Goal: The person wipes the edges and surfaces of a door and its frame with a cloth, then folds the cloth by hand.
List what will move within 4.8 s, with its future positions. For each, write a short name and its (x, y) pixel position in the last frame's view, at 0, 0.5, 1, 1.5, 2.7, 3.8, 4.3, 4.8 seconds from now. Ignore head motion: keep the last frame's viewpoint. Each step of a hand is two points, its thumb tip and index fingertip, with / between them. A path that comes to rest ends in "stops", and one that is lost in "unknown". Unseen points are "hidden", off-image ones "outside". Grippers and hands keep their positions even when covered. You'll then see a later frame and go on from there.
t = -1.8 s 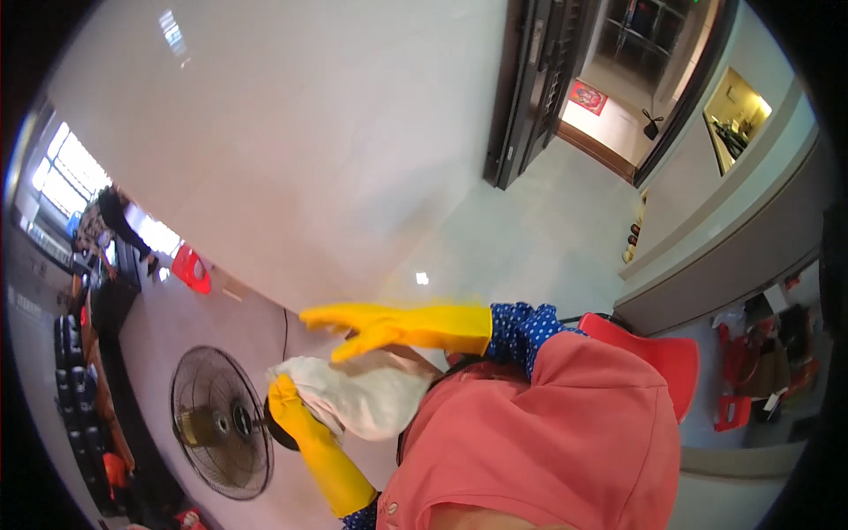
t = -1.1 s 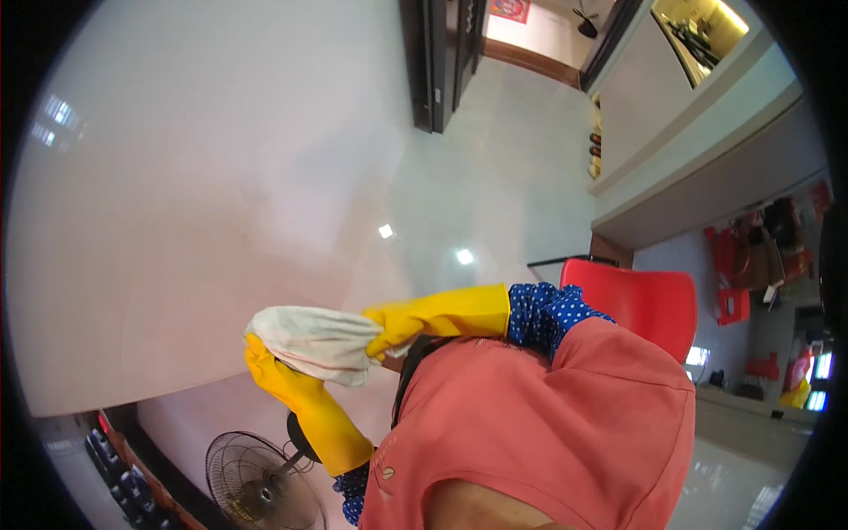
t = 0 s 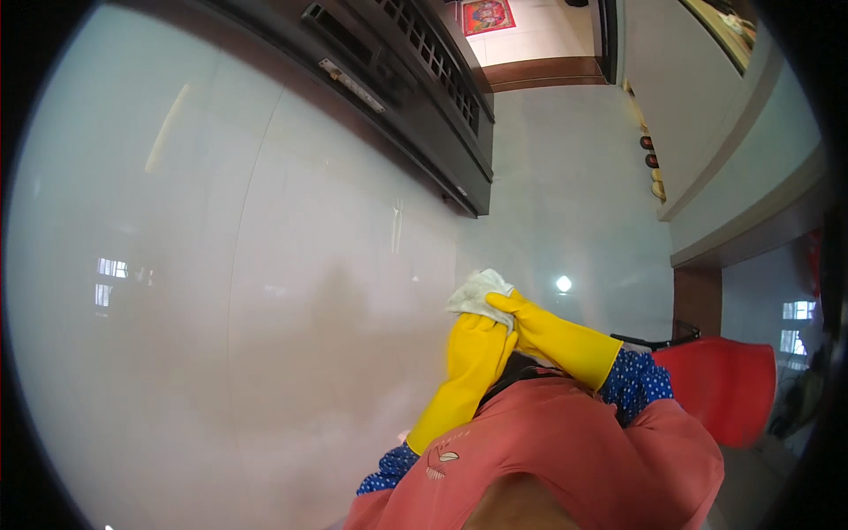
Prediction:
white cleaning cloth: (481, 297) (486, 139) (407, 30) (368, 35) (402, 86) outside (422, 43) (399, 46)
left hand: (512, 337)/(507, 312) (446, 160)/(446, 151) (396, 142)/(399, 147) (428, 162)/(433, 170) (450, 157)/(452, 163) (463, 138)/(468, 144) (458, 140)/(464, 146) (440, 144)/(443, 148)
right hand: (492, 297)/(477, 290) (491, 137)/(486, 126) (407, 33)/(409, 17) (375, 40)/(364, 29) (408, 83)/(397, 87) outside (424, 39)/(412, 34) (401, 43)/(390, 46)

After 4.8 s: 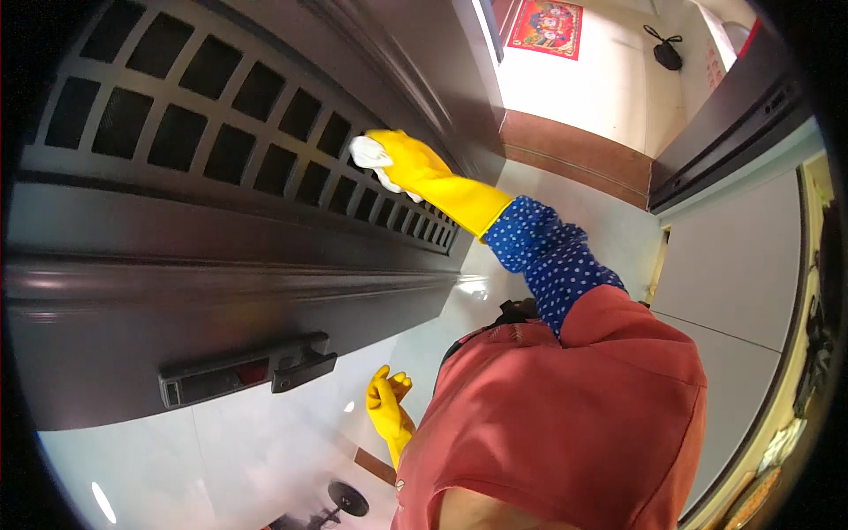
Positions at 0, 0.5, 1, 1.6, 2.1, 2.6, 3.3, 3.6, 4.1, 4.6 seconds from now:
white cleaning cloth: (372, 156) (403, 111) (433, 60) outside hidden (110, 56) (601, 156) (553, 191) (571, 206) (591, 255)
left hand: (383, 376)/(388, 367) (384, 367)/(391, 358) (396, 367)/(404, 360) (396, 366)/(402, 354) (391, 357)/(397, 344) (393, 362)/(401, 348) (518, 349)/(516, 340) (524, 347)/(520, 336) (546, 369)/(542, 360) (577, 395)/(574, 386)
right hand: (376, 155)/(358, 147) (428, 114)/(424, 92) (439, 53)/(432, 64) (207, 22)/outside unknown

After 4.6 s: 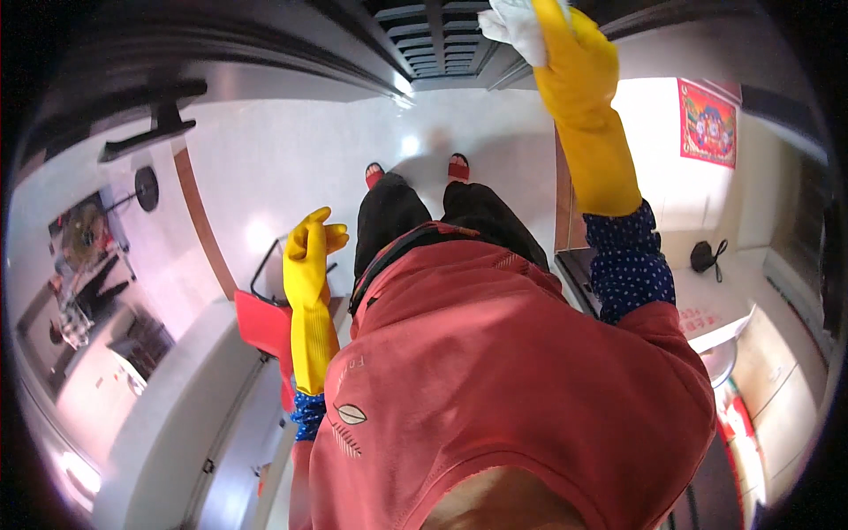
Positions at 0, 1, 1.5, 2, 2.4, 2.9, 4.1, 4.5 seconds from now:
white cleaning cloth: (517, 24) (526, 146) (464, 112) (363, 85) (308, 136) (311, 98) (220, 163) (196, 198)
left hand: (315, 223)/(325, 214) (416, 308)/(419, 308) (385, 270)/(388, 267) (382, 269)/(385, 265) (359, 254)/(363, 249) (278, 227)/(284, 223) (231, 284)/(233, 281) (210, 282)/(216, 279)
right hand: (535, 25)/outside (528, 157)/(529, 157) (458, 114)/(458, 113) (367, 91)/(366, 87) (303, 122)/(306, 122) (309, 102)/(318, 93) (222, 170)/(224, 166) (195, 201)/(201, 200)

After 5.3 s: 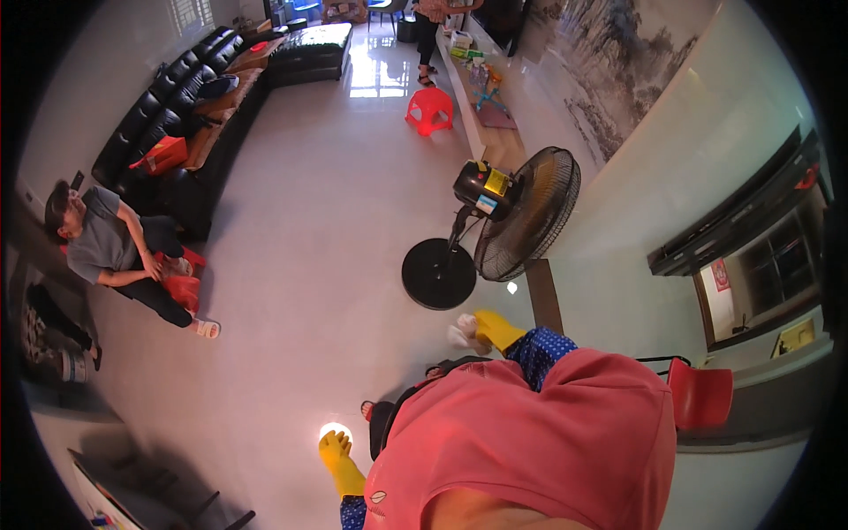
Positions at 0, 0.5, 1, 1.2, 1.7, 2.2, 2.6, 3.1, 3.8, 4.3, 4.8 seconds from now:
white cleaning cloth: (466, 333) (461, 345) (369, 232) (382, 207) (358, 307) (372, 239) (388, 248) (377, 348) (384, 345) (316, 310) (293, 347)
left hand: (330, 435)/(331, 433) (328, 407)/(331, 405) (331, 402)/(330, 393) (331, 418)/(329, 410) (326, 412)/(324, 403) (319, 410)/(318, 402) (324, 417)/(324, 408) (313, 408)/(313, 399) (324, 389)/(325, 381) (284, 371)/(286, 358) (290, 331)/(290, 339)
right hand: (468, 334)/(469, 338) (458, 332)/(460, 336) (383, 219)/(383, 214) (360, 218)/(361, 211) (347, 285)/(354, 283) (342, 240)/(344, 233) (349, 260)/(352, 246) (371, 362)/(368, 341) (381, 345)/(377, 330) (321, 298)/(311, 292) (276, 339)/(273, 342)

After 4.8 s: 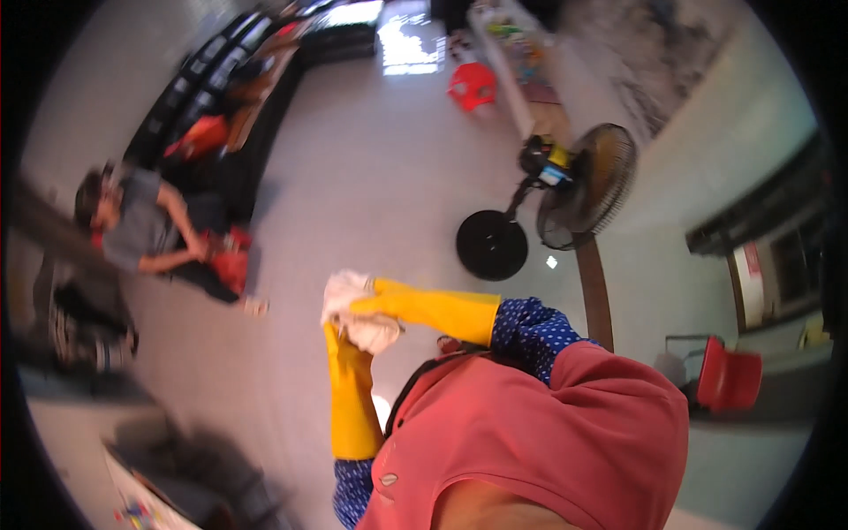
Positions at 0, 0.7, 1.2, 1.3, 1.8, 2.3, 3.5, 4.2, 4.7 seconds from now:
white cleaning cloth: (358, 311) (381, 291) (371, 312) (371, 313) (377, 292) (361, 283) (398, 329) (389, 320) (393, 311)
left hand: (356, 295)/(355, 303) (356, 287)/(359, 283) (342, 302)/(350, 295) (342, 301)/(349, 295) (350, 300)/(353, 293) (335, 310)/(342, 306) (425, 351)/(418, 328) (396, 343)/(397, 338) (405, 339)/(405, 338)
right hand: (340, 303)/(335, 307) (381, 280)/(373, 264) (386, 292)/(366, 275) (386, 299)/(366, 281) (377, 261)/(371, 246) (361, 253)/(352, 232) (405, 343)/(377, 331) (405, 314)/(388, 305) (407, 302)/(392, 292)

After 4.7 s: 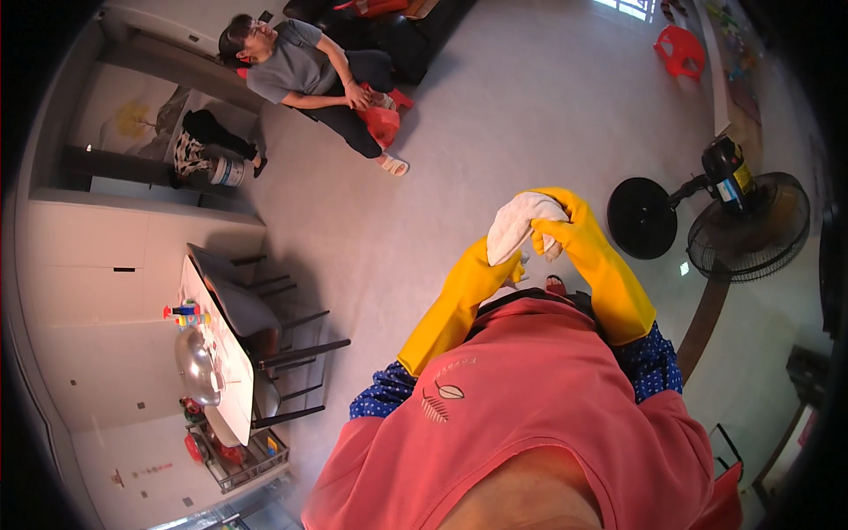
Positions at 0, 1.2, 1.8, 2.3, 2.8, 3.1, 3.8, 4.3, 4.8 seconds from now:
white cleaning cloth: (521, 221) (524, 220) (513, 224) (499, 247) (445, 233) (453, 225) (557, 262) (586, 244) (608, 225)
left hand: (518, 251)/(520, 251) (509, 270)/(504, 254) (479, 253)/(465, 222) (495, 261)/(484, 223) (412, 231)/(415, 204) (433, 241)/(442, 220) (562, 273)/(564, 229) (594, 240)/(584, 198) (603, 224)/(606, 183)
right hand: (536, 219)/(527, 203) (542, 215)/(534, 195) (544, 218)/(538, 198) (574, 237)/(572, 209) (564, 236)/(560, 206) (545, 248)/(548, 216) (546, 286)/(564, 232) (577, 289)/(575, 239) (613, 254)/(617, 231)

